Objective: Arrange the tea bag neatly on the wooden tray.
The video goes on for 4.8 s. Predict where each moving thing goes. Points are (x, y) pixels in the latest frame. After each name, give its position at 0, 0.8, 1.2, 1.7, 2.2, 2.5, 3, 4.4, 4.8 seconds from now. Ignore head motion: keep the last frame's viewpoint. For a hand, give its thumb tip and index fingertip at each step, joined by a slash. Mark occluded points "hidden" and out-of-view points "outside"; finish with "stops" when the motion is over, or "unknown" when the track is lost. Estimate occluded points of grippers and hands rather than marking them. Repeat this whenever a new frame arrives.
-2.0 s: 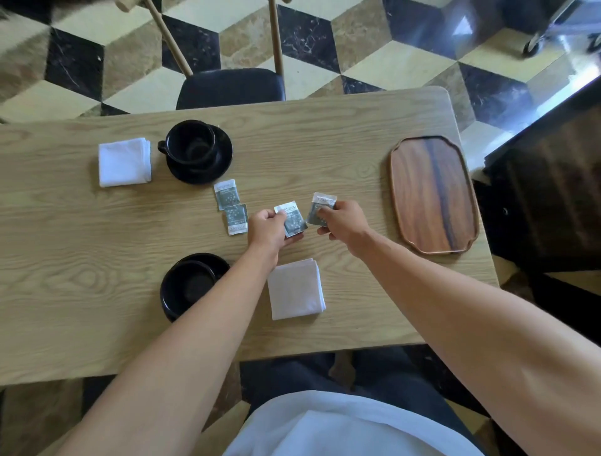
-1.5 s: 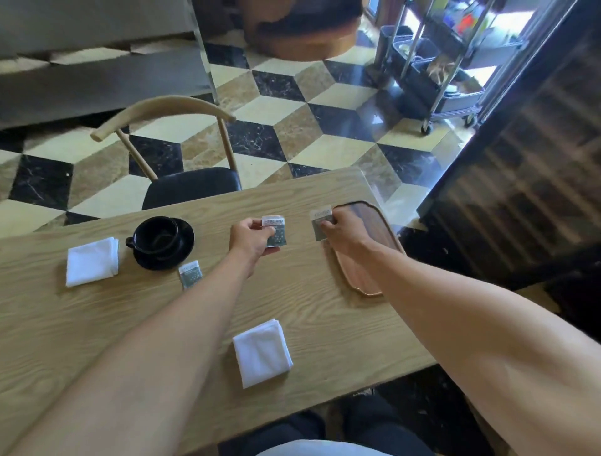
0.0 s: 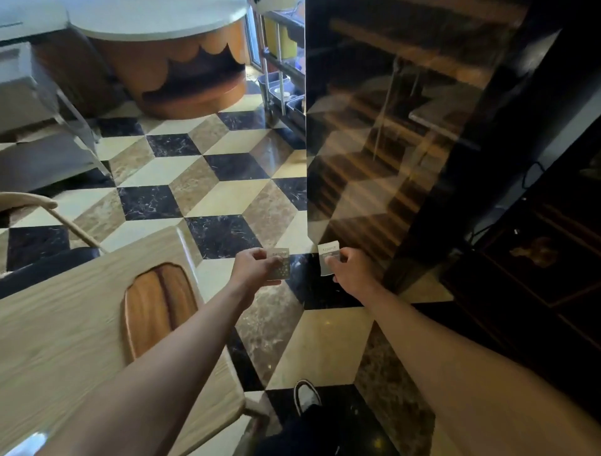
green and white tea bag: (278, 263) (223, 230) (171, 275) (104, 335) (88, 349) (129, 340) (163, 336) (172, 332) (173, 333)
green and white tea bag: (329, 258) (256, 213) (183, 229) (105, 277) (81, 305) (110, 304) (155, 300) (171, 306) (172, 306)
left hand: (279, 259)/(276, 260) (223, 221)/(223, 217) (168, 264)/(169, 259) (95, 323)/(98, 323) (78, 335)/(75, 339) (118, 331)/(115, 333) (146, 333)/(143, 335) (163, 314)/(145, 331) (165, 319)/(153, 337)
right hand: (330, 256)/(331, 257) (257, 203)/(263, 210) (186, 221)/(192, 222) (96, 266)/(107, 264) (68, 289)/(66, 289) (95, 288)/(98, 288) (144, 290)/(145, 281) (160, 299)/(146, 306) (166, 299)/(149, 309)

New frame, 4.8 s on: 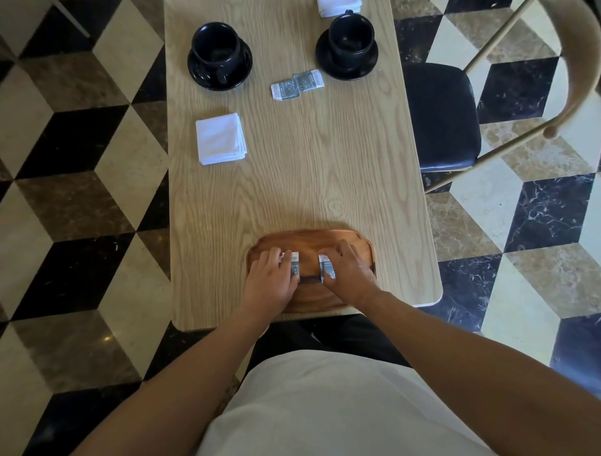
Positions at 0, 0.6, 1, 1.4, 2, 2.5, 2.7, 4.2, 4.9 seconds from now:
green and white tea bag: (285, 89) (285, 89) (285, 89) (285, 89) (286, 93) (291, 108) (290, 112) (274, 249) (280, 261)
green and white tea bag: (309, 80) (309, 80) (309, 80) (309, 80) (309, 88) (316, 107) (317, 108) (320, 243) (334, 255)
left hand: (294, 275)/(285, 255) (286, 261)/(274, 243) (274, 225)/(263, 209) (282, 156)/(272, 146) (285, 112)/(281, 101) (287, 109)/(280, 104) (287, 113)/(282, 106) (270, 250)/(267, 243) (276, 258)/(274, 255)
right hand: (323, 276)/(320, 255) (329, 261)/(327, 243) (333, 225)/(332, 208) (330, 141)/(329, 128) (311, 94)/(309, 90) (318, 106)/(330, 99) (317, 110)/(330, 100) (322, 235)/(325, 242) (336, 252)/(343, 263)

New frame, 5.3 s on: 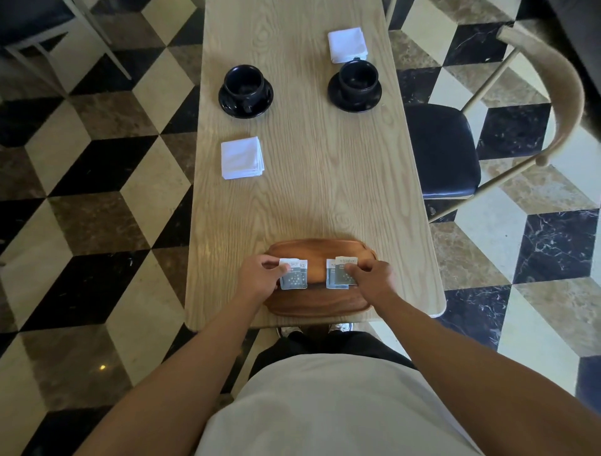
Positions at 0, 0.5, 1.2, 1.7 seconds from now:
green and white tea bag: (290, 273) (295, 272) (302, 271) (305, 264)
green and white tea bag: (346, 270) (339, 271) (332, 270) (332, 267)
left hand: (287, 265)/(283, 262) (291, 265)/(286, 261) (307, 262)/(296, 267) (307, 265)/(300, 273)
right hand: (346, 265)/(350, 277) (340, 266)/(349, 278) (328, 269)/(338, 264) (330, 268)/(337, 264)

